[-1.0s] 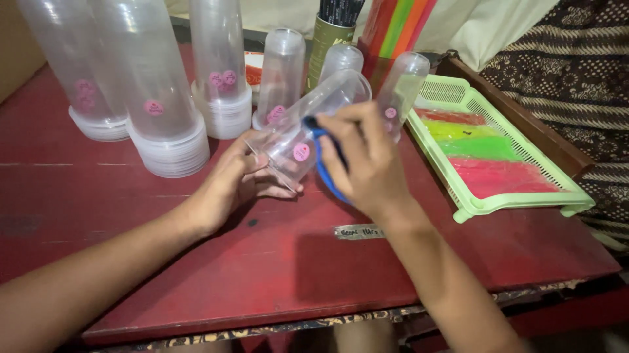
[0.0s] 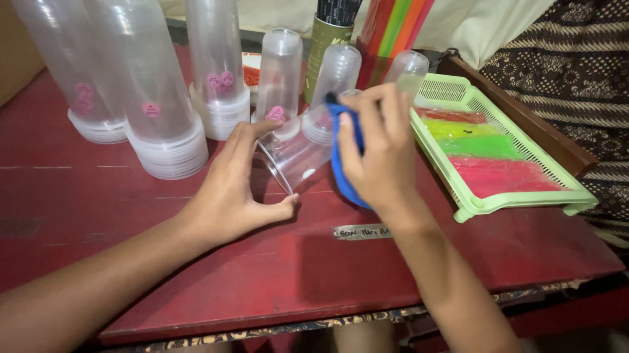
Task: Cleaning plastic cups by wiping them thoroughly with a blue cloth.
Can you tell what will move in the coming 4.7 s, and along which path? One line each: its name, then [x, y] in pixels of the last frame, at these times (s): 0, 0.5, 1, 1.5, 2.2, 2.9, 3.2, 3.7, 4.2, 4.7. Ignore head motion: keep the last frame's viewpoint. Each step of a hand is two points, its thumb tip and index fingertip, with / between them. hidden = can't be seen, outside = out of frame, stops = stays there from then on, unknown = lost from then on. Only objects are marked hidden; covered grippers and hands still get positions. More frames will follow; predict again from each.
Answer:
clear plastic cup: [307, 145] [308, 120] [307, 135] [305, 161] [295, 157] [303, 153] [300, 155] [296, 140] [302, 146] [297, 128]
blue cloth: [344, 157] [361, 167] [356, 151] [327, 163] [317, 170] [353, 165] [323, 166] [358, 162] [350, 157] [356, 158]
left hand: [295, 200]/[279, 127] [291, 198]/[274, 117] [288, 196]/[280, 117] [295, 212]/[286, 143] [298, 196]/[274, 140] [301, 199]/[279, 135] [302, 200]/[275, 133] [294, 189]/[265, 128] [303, 200]/[274, 133] [290, 185]/[259, 136]
right hand: [346, 114]/[343, 101] [281, 166]/[274, 149] [360, 100]/[356, 81] [320, 130]/[317, 123] [311, 138]/[303, 128] [365, 123]/[369, 116] [324, 139]/[328, 131] [287, 165]/[273, 140] [354, 123]/[353, 105] [288, 171]/[271, 154]

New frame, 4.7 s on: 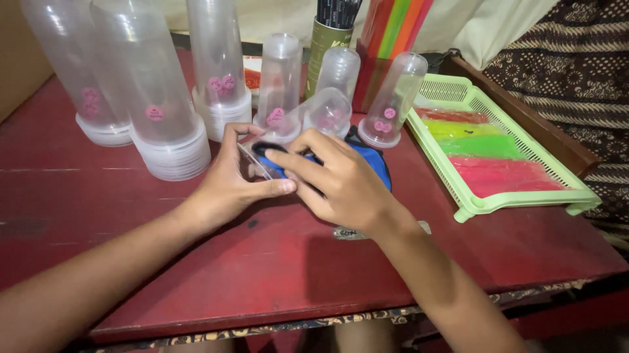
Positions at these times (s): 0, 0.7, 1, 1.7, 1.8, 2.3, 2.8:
clear plastic cup: [297, 129] [299, 151] [301, 154] [295, 135] [294, 140] [296, 133] [298, 128]
blue cloth: [354, 159] [342, 159] [335, 159] [303, 161] [315, 156] [349, 147] [324, 157]
left hand: [290, 185]/[260, 137] [294, 194]/[273, 138] [287, 198]/[280, 133] [294, 194]/[266, 130] [295, 193]/[267, 130] [298, 190]/[268, 130] [291, 182]/[263, 120]
right hand: [287, 171]/[270, 154] [346, 125]/[340, 107] [333, 128]/[326, 110] [297, 145]/[285, 124] [315, 132]/[306, 107] [360, 109]/[356, 88] [292, 152]/[278, 132]

